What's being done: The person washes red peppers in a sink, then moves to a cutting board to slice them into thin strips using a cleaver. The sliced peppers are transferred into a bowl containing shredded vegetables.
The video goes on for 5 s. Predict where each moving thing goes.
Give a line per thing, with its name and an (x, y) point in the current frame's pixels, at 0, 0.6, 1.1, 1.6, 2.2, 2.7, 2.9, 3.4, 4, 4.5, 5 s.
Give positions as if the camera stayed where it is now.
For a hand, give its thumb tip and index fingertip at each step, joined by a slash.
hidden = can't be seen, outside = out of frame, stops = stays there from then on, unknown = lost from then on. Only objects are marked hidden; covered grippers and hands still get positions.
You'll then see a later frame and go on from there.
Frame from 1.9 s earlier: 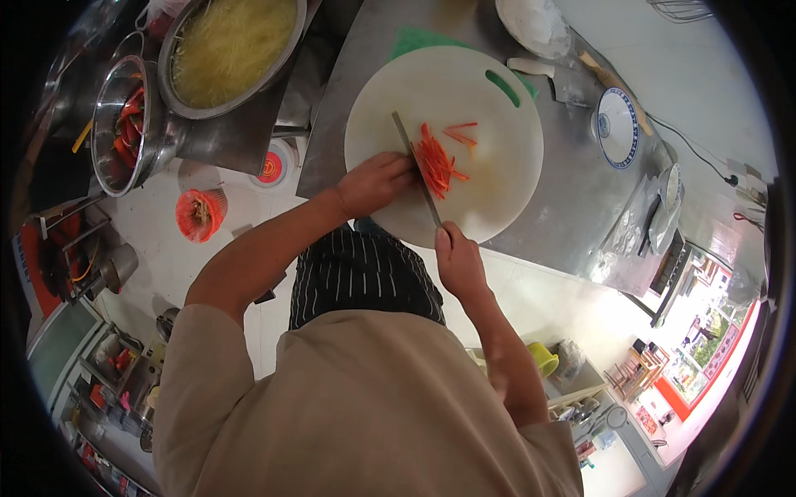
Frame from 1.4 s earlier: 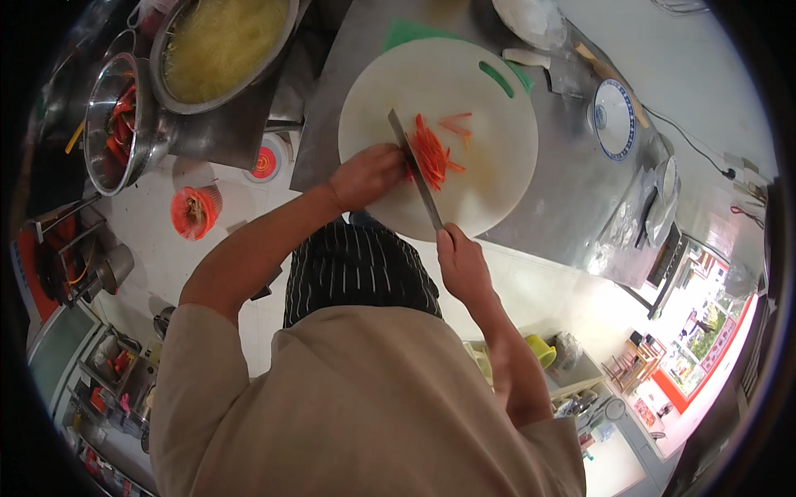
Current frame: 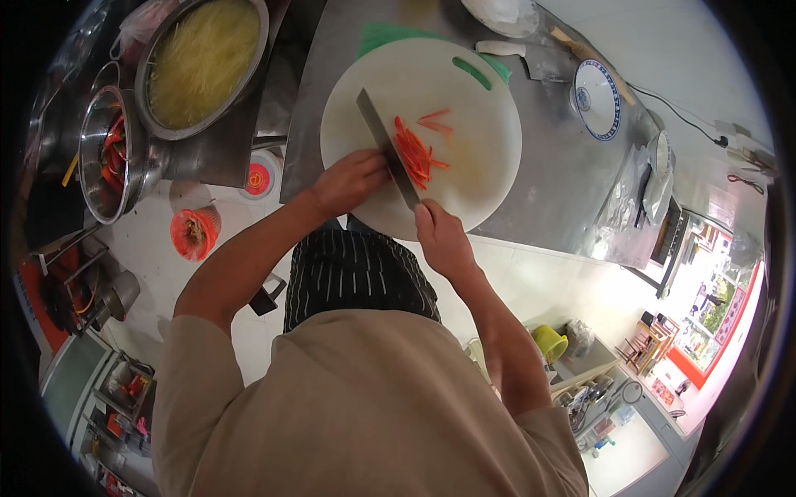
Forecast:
black-handled cleaver: (391, 152) (393, 155) (408, 182) (454, 210) (447, 190) (383, 118) (261, 61) (368, 105) (430, 153) (445, 143) (451, 145)
bunch of red pepper strips: (414, 153) (414, 153) (410, 147) (398, 155) (412, 163) (372, 81) (235, 10) (235, 39) (249, 29) (206, 50) (194, 49)
left hand: (374, 184)/(387, 174) (373, 183)/(383, 173) (370, 134)/(360, 105) (434, 124)/(434, 107) (422, 185)/(409, 129) (370, 96)/(364, 66) (237, 28)/(229, 12) (235, 71)/(223, 34) (250, 43)/(255, 29) (209, 48)/(212, 26) (158, 0)/outside
right hand: (419, 213)/(418, 218) (418, 212)/(414, 218) (427, 231)/(445, 227) (475, 266)/(478, 273) (427, 234)/(419, 248) (346, 186)/(348, 205) (256, 146)/(267, 163) (361, 170)/(366, 192) (417, 196)/(419, 212) (431, 184)/(431, 201) (438, 185)/(432, 199)

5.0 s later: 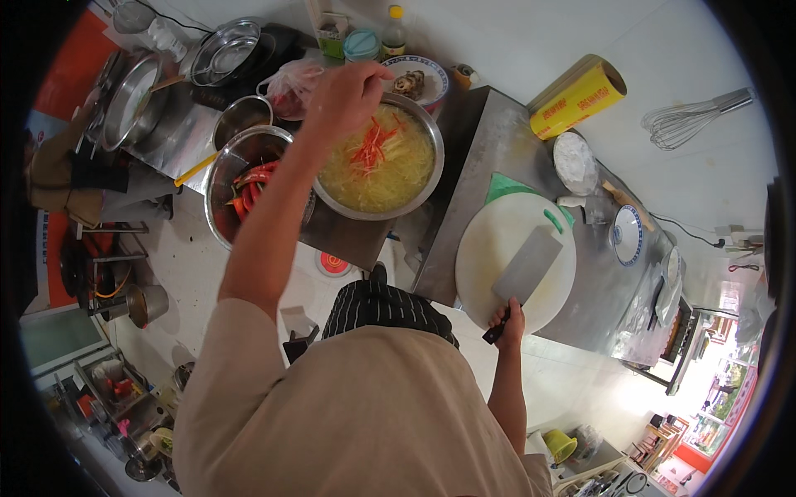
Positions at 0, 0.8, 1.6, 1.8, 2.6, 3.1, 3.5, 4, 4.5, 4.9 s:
black-handled cleaver: (527, 268) (530, 266) (530, 268) (558, 284) (525, 297) (547, 292) (543, 296) (551, 292) (541, 293) (535, 302)
red pepper with green tip: hidden hidden (369, 177) (494, 253) (513, 269) (506, 276) (501, 282) (501, 282) (506, 275) (511, 288)
green pepper stem: hidden hidden (397, 156) (509, 253) (521, 270) (517, 264) (430, 246) hidden hidden hidden
left hand: (377, 90)/(382, 84) (309, 163)/(313, 149) (371, 187)/(378, 172) (483, 254)/(494, 242) (501, 271)/(512, 265) (511, 266)/(517, 251) (438, 253)/(433, 249) (277, 314)/(264, 317) (495, 282)/(495, 275) (496, 282)/(508, 279)
right hand: (515, 297)/(508, 307) (520, 295)/(514, 307) (525, 300)/(520, 308) (544, 323)/(533, 332) (523, 336)/(516, 334) (540, 334)/(531, 333) (544, 332)/(535, 333) (556, 325)/(548, 335) (535, 338)/(534, 333) (525, 339)/(525, 330)

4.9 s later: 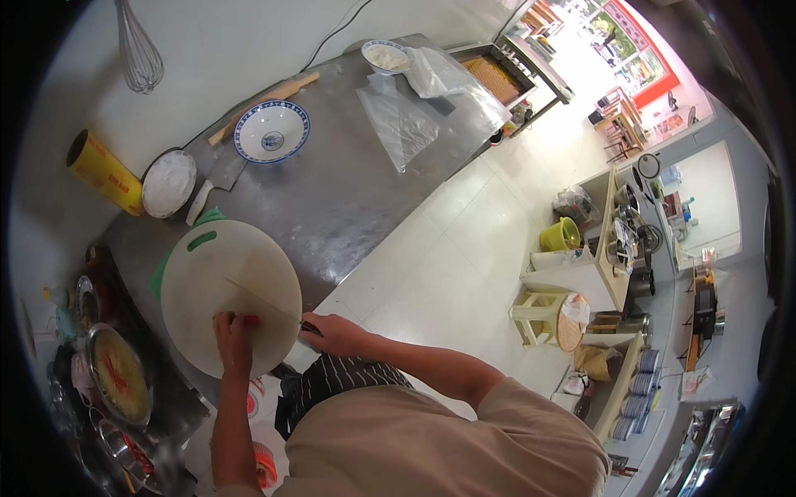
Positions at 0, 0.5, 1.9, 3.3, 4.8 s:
black-handled cleaver: (267, 304) (267, 312) (248, 321) (259, 321) (273, 328)
left hand: (242, 328)/(243, 316) (249, 338)/(243, 322) (263, 339)/(249, 324) (260, 340)/(251, 327) (248, 347)/(251, 335)
right hand: (301, 335)/(301, 322) (315, 341)/(312, 328) (290, 321)/(298, 317) (301, 326)/(309, 323) (318, 327)/(330, 327)

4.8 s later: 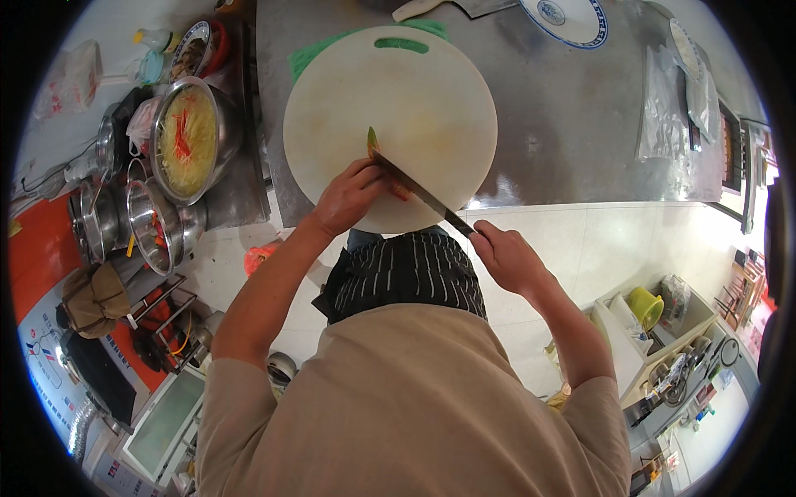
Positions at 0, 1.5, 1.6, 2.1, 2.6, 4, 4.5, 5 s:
black-handled cleaver: (423, 195) (451, 206) (451, 207) (450, 203) (447, 201) (445, 215) stops
red pepper with green tip: (387, 173) (388, 157) (389, 158) (391, 158) (390, 159) (394, 157) (386, 158) (387, 164)
left hand: (374, 189)/(386, 180) (382, 182)/(384, 170) (383, 182)/(384, 170) (383, 181)/(385, 170) (384, 182)/(384, 169) (387, 194)/(392, 192) (390, 196)/(392, 188) (362, 146)/(365, 139)
right hand: (475, 236)/(481, 241) (500, 241)/(507, 263) (500, 243)/(507, 263) (500, 241)/(502, 263) (497, 234)/(502, 256) (493, 247)/(485, 269) stops

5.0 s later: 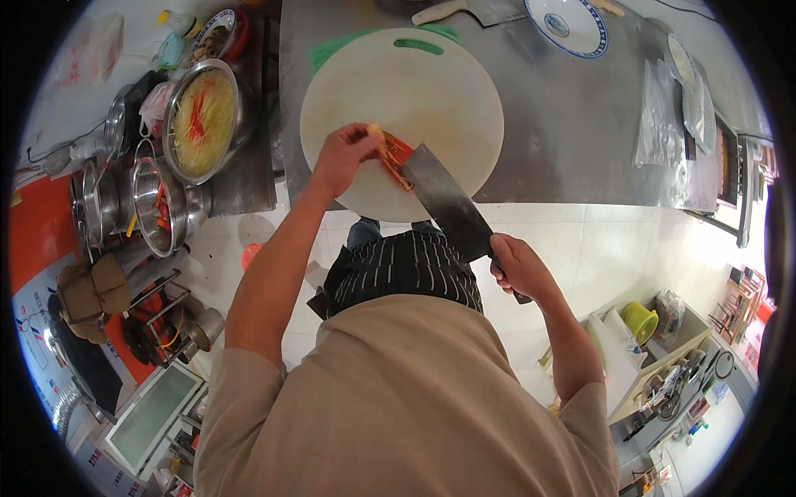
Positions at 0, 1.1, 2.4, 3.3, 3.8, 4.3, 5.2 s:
black-handled cleaver: (448, 204) (459, 198) (485, 186) (471, 157) (410, 157) (408, 145) (474, 151)
red pepper with green tip: (398, 157) (401, 157) (426, 143) (398, 140) (409, 148) (416, 148) (420, 146)
left hand: (376, 138)/(378, 133) (359, 183)/(371, 162) (401, 149)/(411, 139) (376, 148)/(376, 121) (386, 162)/(392, 142) (396, 163)/(398, 140) (415, 149)/(419, 129)
right hand: (493, 238)/(490, 261) (511, 218)/(514, 243) (529, 220)/(517, 245) (494, 207)/(486, 219) (425, 221)/(431, 219) (415, 204)/(424, 200) (476, 216)/(477, 219)

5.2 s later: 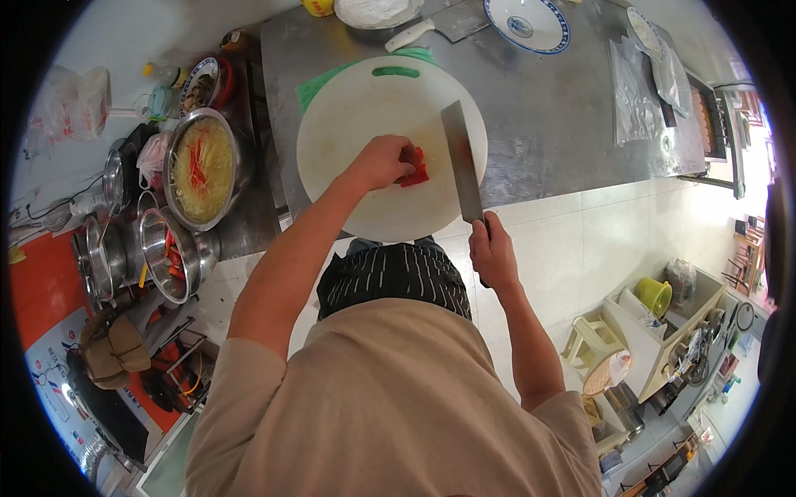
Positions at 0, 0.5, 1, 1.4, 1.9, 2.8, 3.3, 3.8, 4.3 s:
black-handled cleaver: (463, 163) (468, 166) (445, 178) (419, 188) (427, 191) (432, 192) (406, 178) (418, 183) (410, 179)
red pepper with green tip: (412, 166) (409, 165) (413, 181) (395, 182) (394, 175) (393, 174) (386, 175) (394, 176) (396, 174)
left hand: (407, 170)/(408, 150) (413, 184)/(398, 142) (400, 187)/(402, 164) (395, 201)/(391, 178) (396, 198)/(400, 179) (399, 200)/(411, 179) stops
right hand: (474, 223)/(475, 226) (482, 218)/(479, 227) (467, 238)/(476, 236) (446, 246)/(455, 242) (460, 246)/(467, 240) (477, 228)/(481, 224) (460, 212)/(463, 211) (459, 218)/(465, 215) (467, 224)/(471, 217)

